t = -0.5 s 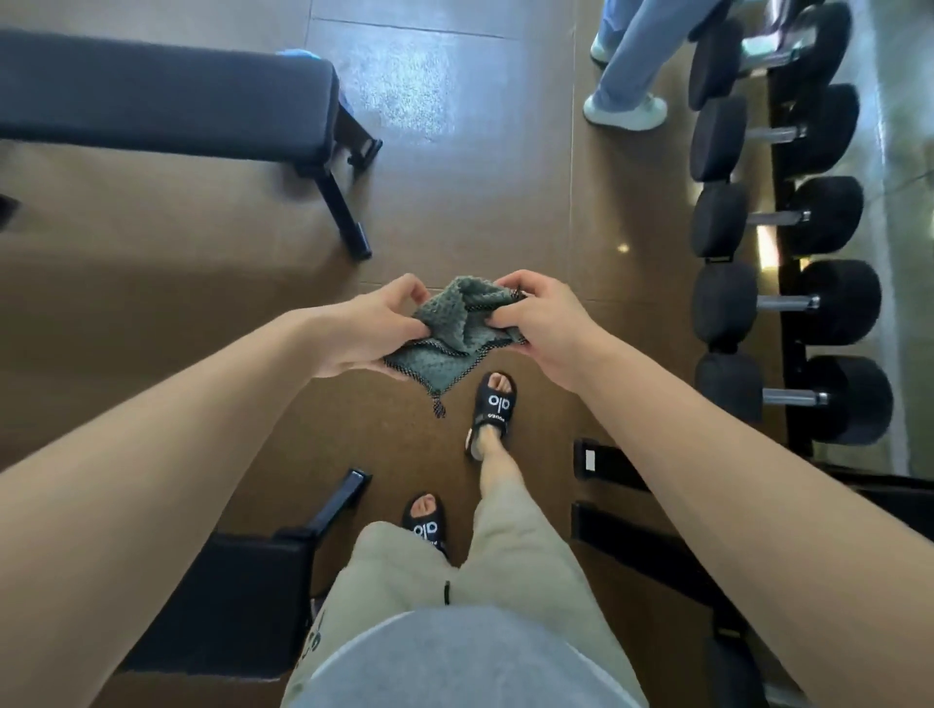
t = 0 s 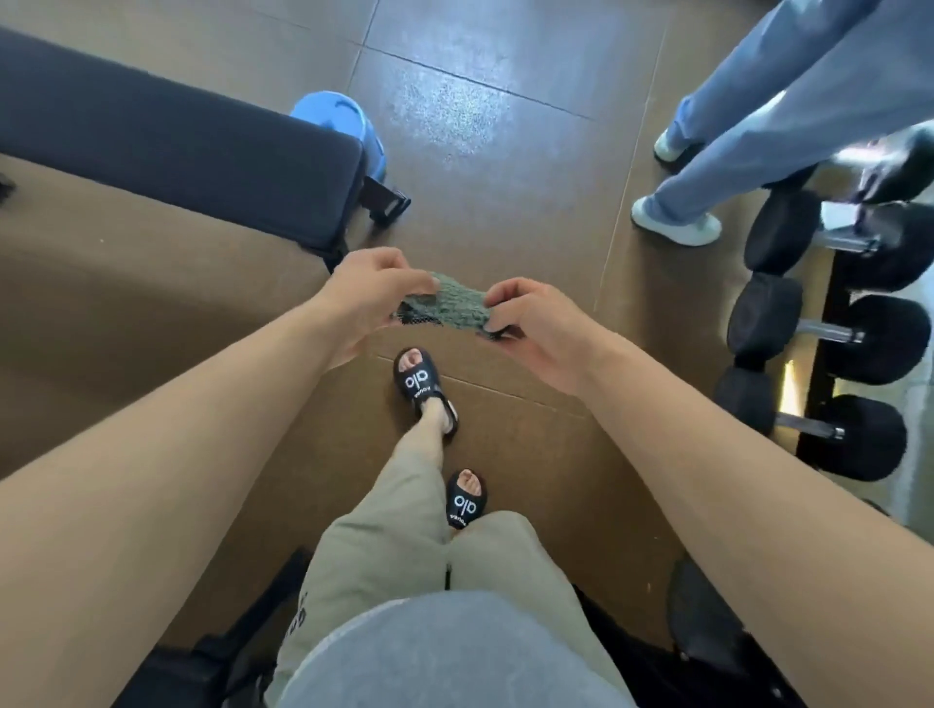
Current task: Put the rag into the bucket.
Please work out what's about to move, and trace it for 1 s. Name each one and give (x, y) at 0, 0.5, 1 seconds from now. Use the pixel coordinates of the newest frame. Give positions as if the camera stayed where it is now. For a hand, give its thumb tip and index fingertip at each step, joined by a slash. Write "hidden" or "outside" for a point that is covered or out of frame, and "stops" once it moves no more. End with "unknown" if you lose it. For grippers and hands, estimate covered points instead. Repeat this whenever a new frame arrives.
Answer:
green knitted rag: (450, 307) (419, 43) (373, 39)
left hand: (438, 283)/(412, 286) (405, 28)/(398, 30) (369, 36)/(351, 26)
right hand: (489, 332)/(484, 309) (442, 53)/(445, 38) (383, 40)/(374, 30)

